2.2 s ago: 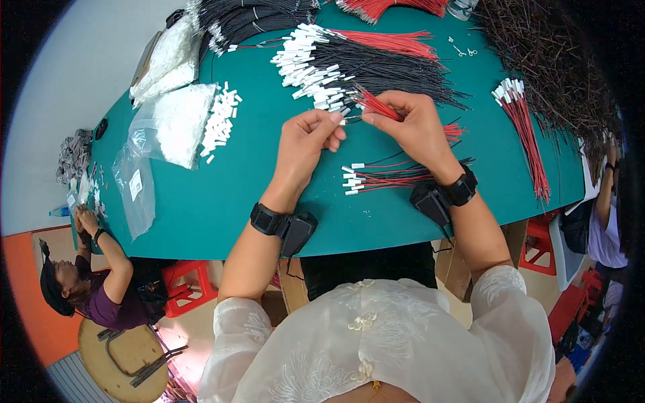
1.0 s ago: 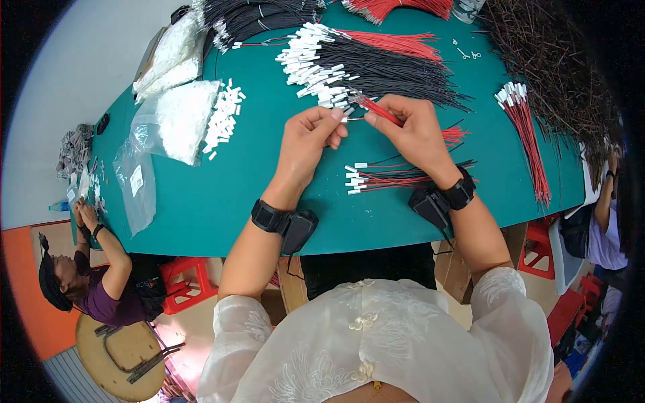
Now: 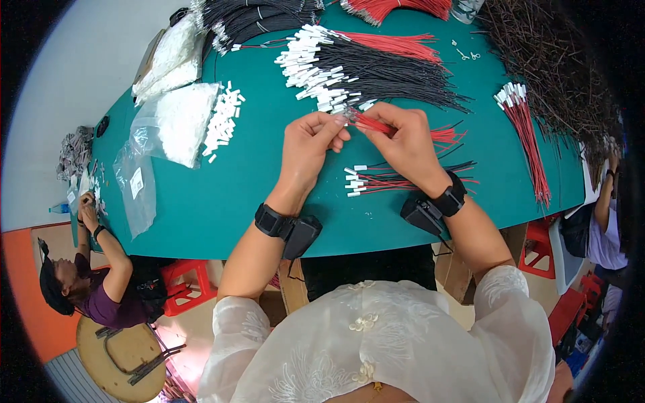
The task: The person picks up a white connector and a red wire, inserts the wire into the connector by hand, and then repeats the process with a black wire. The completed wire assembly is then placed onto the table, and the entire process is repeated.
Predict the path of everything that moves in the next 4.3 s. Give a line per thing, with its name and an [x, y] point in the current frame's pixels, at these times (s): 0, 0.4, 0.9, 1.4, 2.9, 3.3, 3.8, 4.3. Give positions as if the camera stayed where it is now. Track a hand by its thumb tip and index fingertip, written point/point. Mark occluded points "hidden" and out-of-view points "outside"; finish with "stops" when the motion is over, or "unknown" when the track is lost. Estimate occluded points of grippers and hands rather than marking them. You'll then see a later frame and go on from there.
bundle of red wires: [378, 125] [378, 124] [378, 126] [387, 99] [401, 101] [399, 105] [418, 103] [388, 111]
black wire with white connector: [347, 124] [348, 125] [350, 126] [318, 110] hidden hidden hidden hidden
left hand: [339, 118]/[345, 125] [342, 118]/[346, 125] [345, 123]/[351, 127] [315, 106]/[323, 112] [346, 132]/[348, 117] [345, 132]/[344, 118] [330, 112]/[333, 105] [340, 119]/[344, 115]
right hand: [364, 126]/[367, 120] [365, 127]/[365, 117] [365, 131]/[362, 119] [378, 104]/[385, 110] [404, 106]/[403, 96] [401, 113]/[401, 106] [418, 118]/[418, 108] [388, 119]/[392, 114]

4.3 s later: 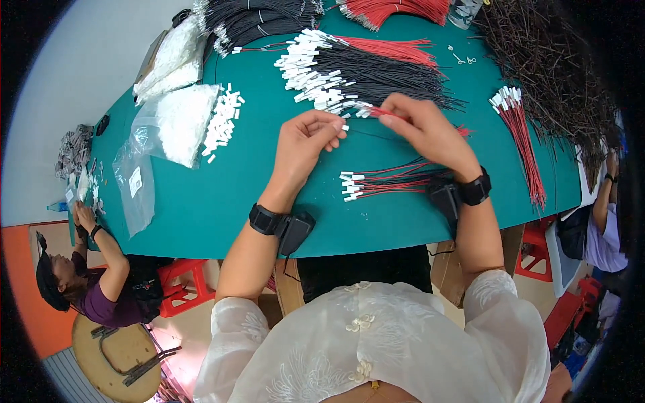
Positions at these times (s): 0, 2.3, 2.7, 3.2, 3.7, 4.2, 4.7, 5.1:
black wire with white connector: [347, 128] [346, 124] [349, 127] [356, 139] [349, 174] stops
black wire with white connector: hidden hidden hidden [345, 117] [342, 123] [342, 125] [344, 131] [344, 130]
left hand: [338, 121]/[342, 118] [338, 120]/[343, 117] [343, 124]/[347, 120] [350, 135]/[351, 132] [342, 141]/[341, 133] [339, 128]/[337, 123] [340, 123]/[343, 122] [341, 123]/[345, 123]
right hand: [384, 122]/[389, 116] [368, 124]/[374, 120] [364, 127]/[371, 120] [369, 126]/[378, 127] [382, 111]/[390, 113] [366, 124]/[375, 126] [366, 127]/[369, 123] [367, 125]/[371, 118]

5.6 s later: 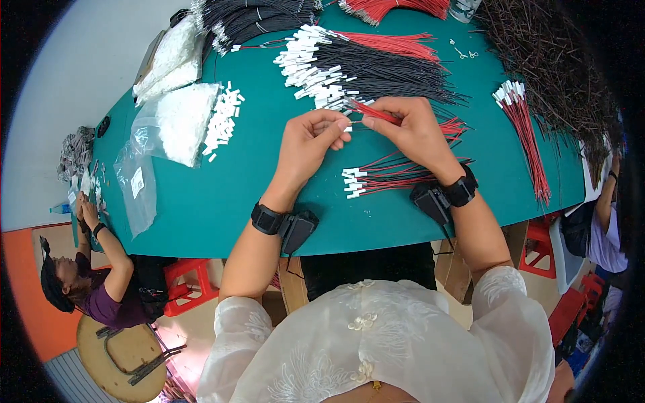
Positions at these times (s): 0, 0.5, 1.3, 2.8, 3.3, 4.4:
black wire with white connector: [348, 129] [349, 127] [350, 125] [352, 126] [356, 128] [357, 165]

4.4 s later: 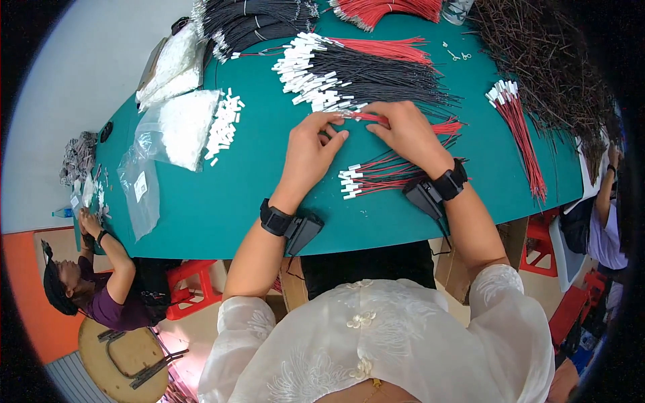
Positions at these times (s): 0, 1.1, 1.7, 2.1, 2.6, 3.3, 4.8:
right hand: [372, 126]/[369, 110] [364, 131]/[371, 129] [363, 123]/[369, 119] [365, 125]/[367, 119] [368, 124]/[368, 117] [371, 122]/[374, 111] [362, 129]/[365, 119]

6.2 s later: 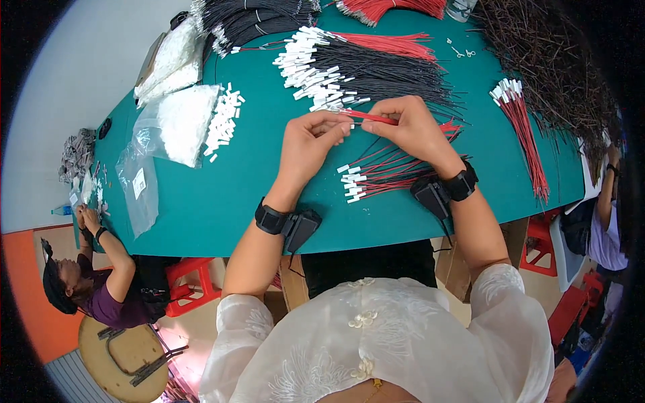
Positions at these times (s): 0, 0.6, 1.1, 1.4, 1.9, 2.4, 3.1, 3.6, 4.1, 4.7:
bundle of red wires: [377, 118] [378, 110] [379, 112] [378, 114] [372, 119] [375, 107] [373, 107] [379, 108] [385, 105] [385, 105]
black wire with white connector: [351, 126] [346, 122] [344, 122] [346, 124] [349, 127] [347, 132] [346, 159] stops
right hand: [367, 128]/[372, 126] [370, 117]/[374, 115] [369, 118]/[375, 116] [366, 120]/[372, 116] [363, 123]/[368, 118] [368, 120]/[375, 121] [370, 111]/[376, 110] [371, 116]/[375, 112] [369, 116]/[374, 110] [370, 111]/[379, 110]

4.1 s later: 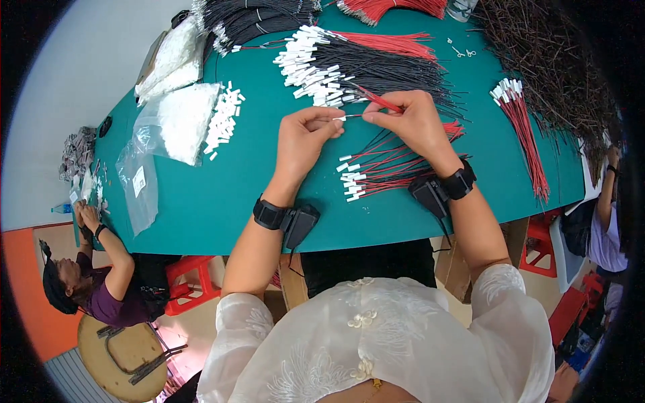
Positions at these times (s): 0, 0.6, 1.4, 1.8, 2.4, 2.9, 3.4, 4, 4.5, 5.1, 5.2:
bundle of red wires: [385, 104] [385, 104] [386, 105] [382, 106] [378, 114] [377, 115] [383, 99] [381, 99] [380, 107] [375, 116] [374, 116]
black wire with white connector: [341, 119] [343, 118] [343, 118] [344, 117] [349, 122] [351, 125] [345, 131] [340, 156] stops
black wire with white connector: hidden hidden hidden hidden hidden hidden [334, 109] [334, 109] [345, 118] stops
left hand: [339, 120]/[340, 113] [341, 118]/[342, 112] [341, 119]/[342, 111] [342, 120]/[343, 112] [346, 123]/[347, 115] [347, 126]/[348, 120] [342, 131]/[341, 126] [343, 133]/[343, 122] [344, 125]/[344, 114] stops
right hand: [369, 114]/[374, 109] [370, 110]/[379, 109] [369, 110]/[379, 108] [368, 112]/[377, 110] [364, 117]/[369, 117] [362, 118]/[367, 114] [379, 105]/[384, 108] [384, 108]/[385, 99] [381, 114]/[382, 107] [372, 121]/[366, 109] [371, 123]/[363, 109]

